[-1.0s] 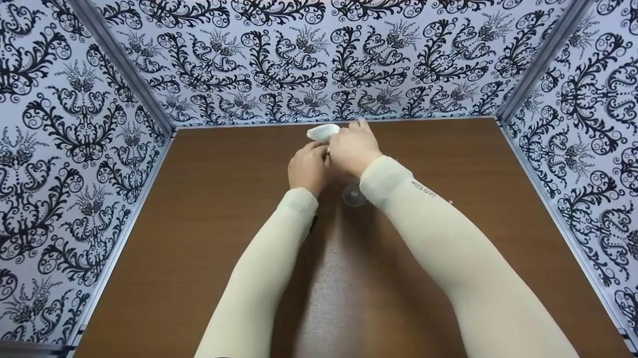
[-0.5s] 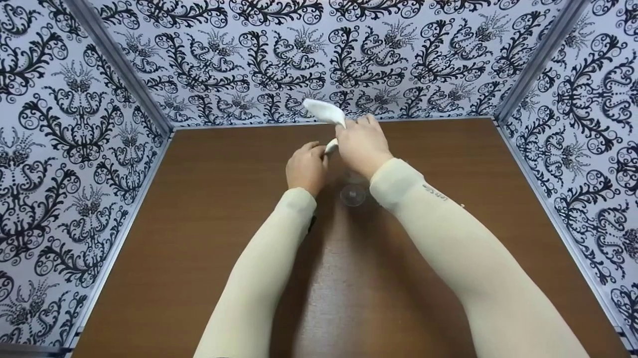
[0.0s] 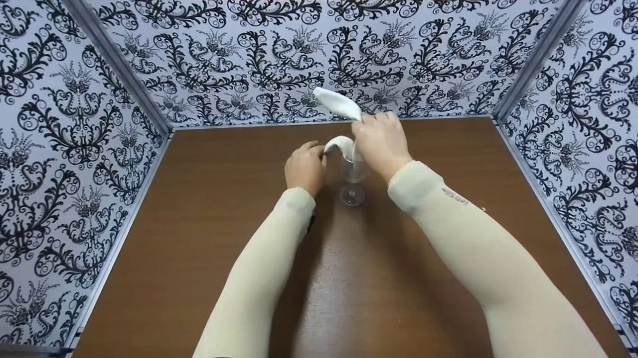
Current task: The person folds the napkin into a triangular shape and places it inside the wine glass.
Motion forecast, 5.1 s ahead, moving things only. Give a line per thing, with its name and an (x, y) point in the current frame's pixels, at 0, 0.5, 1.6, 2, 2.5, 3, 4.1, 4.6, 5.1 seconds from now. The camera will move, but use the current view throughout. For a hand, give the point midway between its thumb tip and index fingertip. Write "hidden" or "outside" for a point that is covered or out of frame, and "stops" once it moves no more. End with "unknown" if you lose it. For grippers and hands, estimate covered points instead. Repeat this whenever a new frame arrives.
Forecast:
white cloth napkin: (348, 144) (359, 151) (355, 155) stops
left hand: (327, 154) (327, 154) (326, 157) (327, 159) (327, 163) (329, 171) (331, 174) stops
right hand: (360, 134) (380, 133) (387, 157) (391, 156) (392, 172) (389, 179) (383, 179) stops

